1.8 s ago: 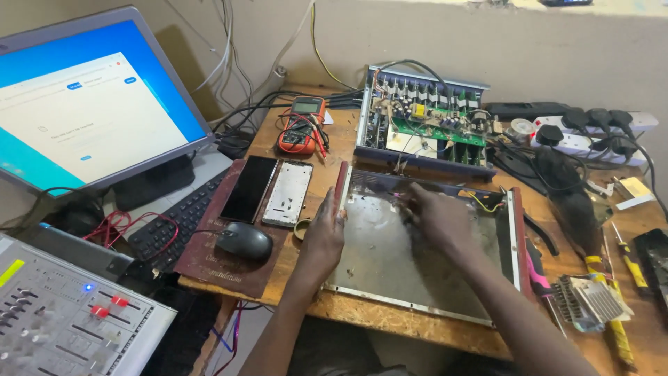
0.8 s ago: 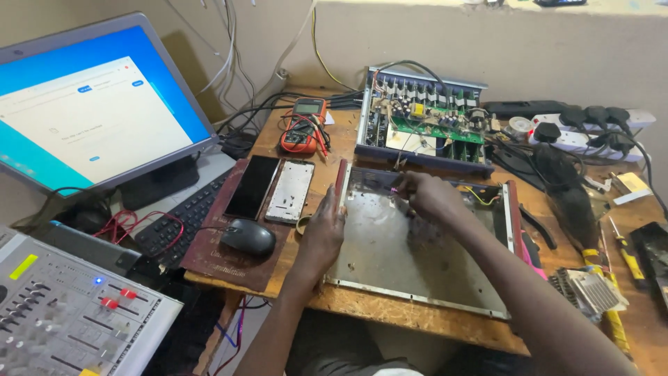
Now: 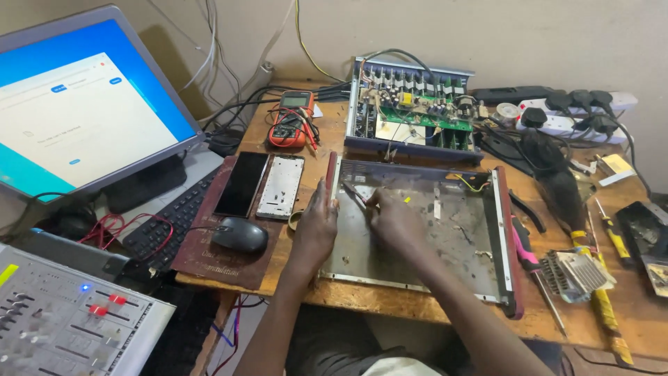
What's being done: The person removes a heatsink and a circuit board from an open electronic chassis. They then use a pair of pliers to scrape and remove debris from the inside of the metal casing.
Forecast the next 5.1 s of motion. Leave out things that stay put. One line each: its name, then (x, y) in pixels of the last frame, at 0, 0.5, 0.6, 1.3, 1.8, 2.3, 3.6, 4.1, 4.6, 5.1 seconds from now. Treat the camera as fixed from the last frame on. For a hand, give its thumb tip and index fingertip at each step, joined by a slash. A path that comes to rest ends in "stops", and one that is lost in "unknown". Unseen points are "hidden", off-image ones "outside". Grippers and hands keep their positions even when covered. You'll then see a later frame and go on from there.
pink-handled brush: (364, 205) (394, 209) (390, 216) (394, 241) (407, 220) (403, 206) (412, 219) (413, 213) (407, 224) (418, 218)
right hand: (367, 213)/(366, 210) (397, 221)/(394, 216) (393, 229)/(392, 225) (398, 256)/(394, 250) (410, 228)/(408, 225) (405, 214)/(404, 212) (414, 227)/(415, 223) (417, 222)/(418, 219) (409, 235)/(411, 232) (420, 225)/(419, 222)

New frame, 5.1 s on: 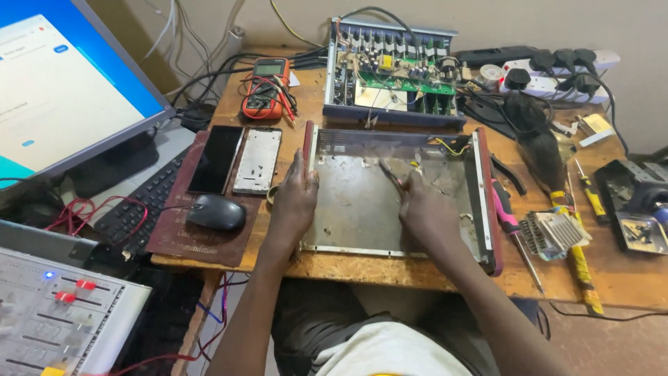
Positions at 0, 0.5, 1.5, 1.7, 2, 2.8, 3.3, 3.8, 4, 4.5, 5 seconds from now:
pink-handled brush: (400, 187) (408, 171) (404, 194) (402, 191) (402, 188) (420, 186) (401, 190) (402, 173) (408, 183) (396, 190) (384, 178)
left hand: (313, 175)/(300, 152) (313, 173)/(301, 150) (332, 162)/(297, 135) (374, 138)/(373, 114) (376, 167)/(382, 132) (373, 166)/(389, 139) (389, 180)/(392, 136) (387, 169)/(389, 141) (389, 161)/(391, 138) (358, 136)/(373, 135) (355, 136)/(374, 134)
right hand: (402, 194)/(401, 192) (407, 183)/(406, 180) (401, 200)/(403, 191) (401, 199)/(400, 189) (405, 200)/(399, 186) (418, 197)/(412, 183) (400, 202)/(391, 189) (407, 190)/(400, 173) (405, 190)/(404, 186) (394, 190)/(395, 191) (384, 185)/(382, 183)

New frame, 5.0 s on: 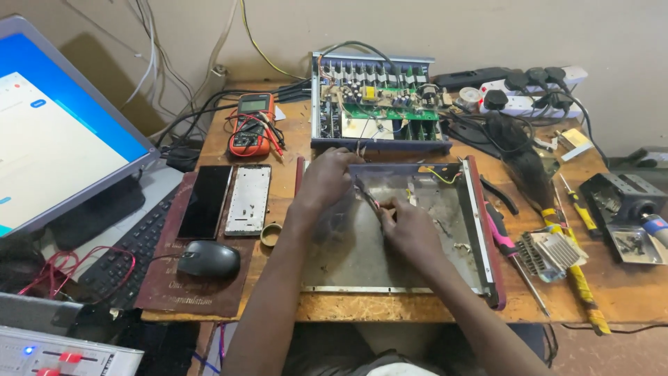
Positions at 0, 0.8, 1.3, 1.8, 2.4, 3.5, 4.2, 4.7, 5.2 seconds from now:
pink-handled brush: (378, 208) (408, 218) (422, 237) (427, 221) (416, 241) (407, 272) (415, 268) (359, 287) (348, 277)
left hand: (345, 169)/(363, 165) (355, 171)/(362, 165) (354, 170)/(362, 163) (357, 173)/(361, 162) (339, 174)/(335, 142) (313, 233)/(289, 198) (311, 231)/(289, 200) (315, 231)/(289, 197) (323, 236)/(298, 203)
right hand: (378, 216)/(376, 213) (405, 227)/(407, 229) (428, 248)/(430, 241) (432, 237)/(434, 224) (420, 263)/(430, 219) (409, 290)/(415, 283) (419, 288)/(421, 282) (368, 306)/(368, 298) (351, 290)/(350, 280)

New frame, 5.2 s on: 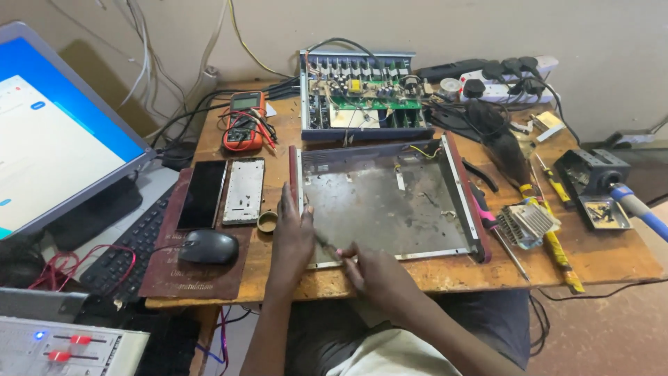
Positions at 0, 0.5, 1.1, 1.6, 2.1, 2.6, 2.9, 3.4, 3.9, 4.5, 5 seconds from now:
pink-handled brush: (340, 254) (339, 262) (345, 261) (349, 270) (335, 240) (407, 228) (453, 252) (468, 248) (459, 222) (472, 252) (465, 240)
left hand: (315, 212)/(290, 185) (310, 209)/(286, 183) (309, 205)/(284, 179) (308, 205)/(283, 180) (312, 209)/(288, 181) (315, 211)/(287, 184) (420, 249)/(419, 236) (352, 166)/(336, 132) (370, 144)/(385, 141) (360, 152)/(383, 145) (358, 154)/(381, 142)
right hand: (344, 264)/(343, 257) (350, 274)/(347, 266) (352, 274)/(354, 269) (363, 284)/(362, 280) (338, 248)/(342, 242) (411, 241)/(410, 232) (459, 275)/(457, 261) (473, 274)/(469, 255) (462, 249)/(459, 237) (479, 285)/(476, 270) (470, 265)/(474, 251)

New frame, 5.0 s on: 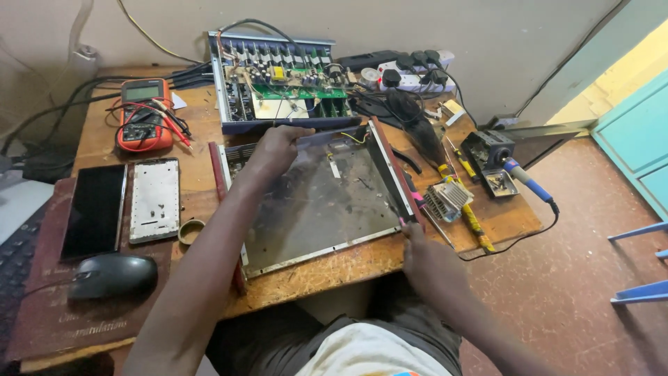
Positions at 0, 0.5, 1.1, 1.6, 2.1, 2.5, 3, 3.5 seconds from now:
pink-handled brush: (402, 222) (367, 206) (361, 205) (369, 221) (359, 194) (354, 202) (377, 221) (373, 246)
right hand: (408, 245)/(410, 232) (372, 225)/(367, 215) (363, 219)/(366, 211) (374, 240)/(375, 233) (355, 206)/(360, 201) (353, 218)/(356, 210) (387, 243)/(382, 225) (384, 271)/(390, 265)

